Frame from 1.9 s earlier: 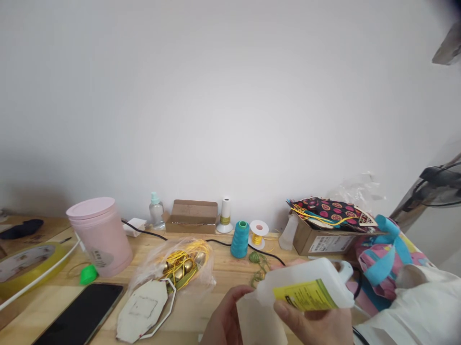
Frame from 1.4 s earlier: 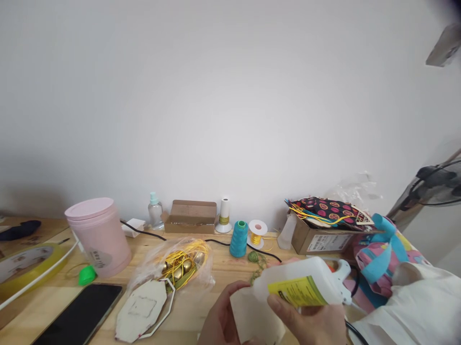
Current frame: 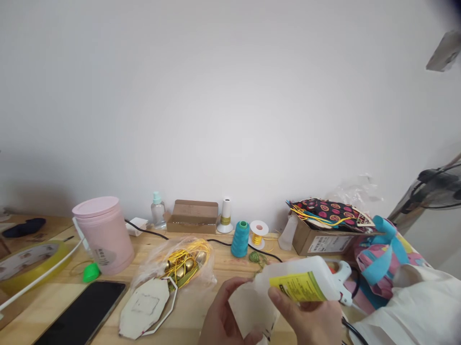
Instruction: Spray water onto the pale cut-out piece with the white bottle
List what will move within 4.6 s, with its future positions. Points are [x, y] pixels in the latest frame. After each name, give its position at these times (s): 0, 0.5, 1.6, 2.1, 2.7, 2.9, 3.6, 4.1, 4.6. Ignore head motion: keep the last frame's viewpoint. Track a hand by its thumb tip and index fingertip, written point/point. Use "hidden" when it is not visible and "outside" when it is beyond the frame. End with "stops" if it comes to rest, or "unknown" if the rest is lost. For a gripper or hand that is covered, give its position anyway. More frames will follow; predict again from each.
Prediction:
white plastic bottle with yellow label: [299, 281] [304, 278] [308, 290] [309, 300] [307, 312] [307, 316] [304, 306] [305, 309] [301, 314]
pale curved cut-out piece: [252, 309] [250, 305] [232, 312] [233, 315] [230, 316] [230, 316] [225, 316] stops
left hand: [261, 330]/[246, 283] [262, 327]/[245, 282] [223, 293]/[247, 305] [224, 294]/[245, 315] [227, 291]/[243, 293] [227, 287]/[248, 306] [221, 284]/[248, 311] [221, 280]/[250, 309] [223, 279]/[246, 301]
right hand: [273, 283]/[278, 268] [278, 278]/[285, 265] [281, 305]/[284, 266] [284, 326]/[289, 275] unknown

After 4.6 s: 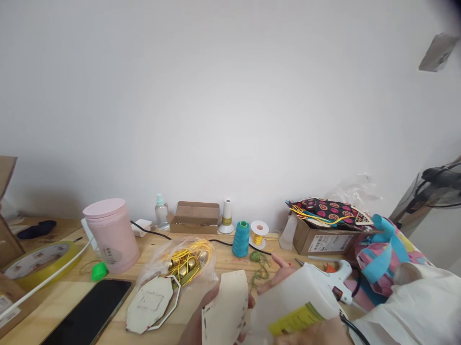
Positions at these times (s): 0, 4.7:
white plastic bottle with yellow label: [295, 305] [289, 323]
left hand: [224, 276]/[247, 297] [215, 287]/[230, 284]
right hand: [288, 312]/[277, 265] [291, 292]/[261, 273]

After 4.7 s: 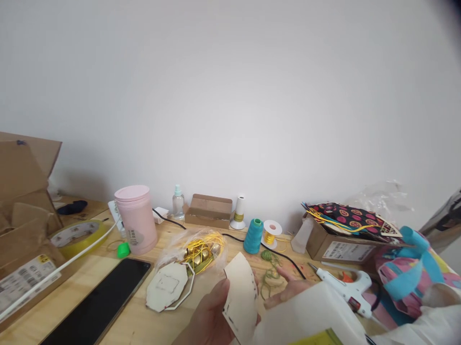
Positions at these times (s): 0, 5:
pale curved cut-out piece: [241, 298] [256, 306]
left hand: [230, 278]/[245, 277] [254, 286]/[277, 286]

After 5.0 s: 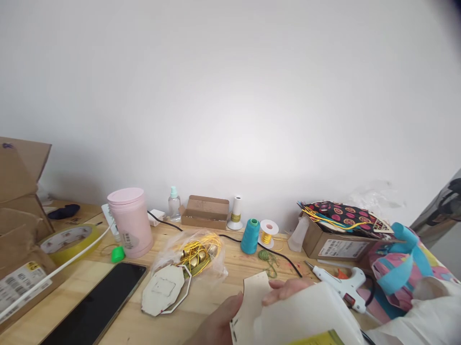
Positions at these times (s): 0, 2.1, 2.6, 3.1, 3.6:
pale curved cut-out piece: [251, 307] [261, 319] [261, 320] [261, 319] [261, 313]
left hand: [249, 287]/[272, 285] [252, 298]/[279, 313] [253, 300]/[280, 317] [251, 295]/[279, 326] [251, 297]/[275, 313]

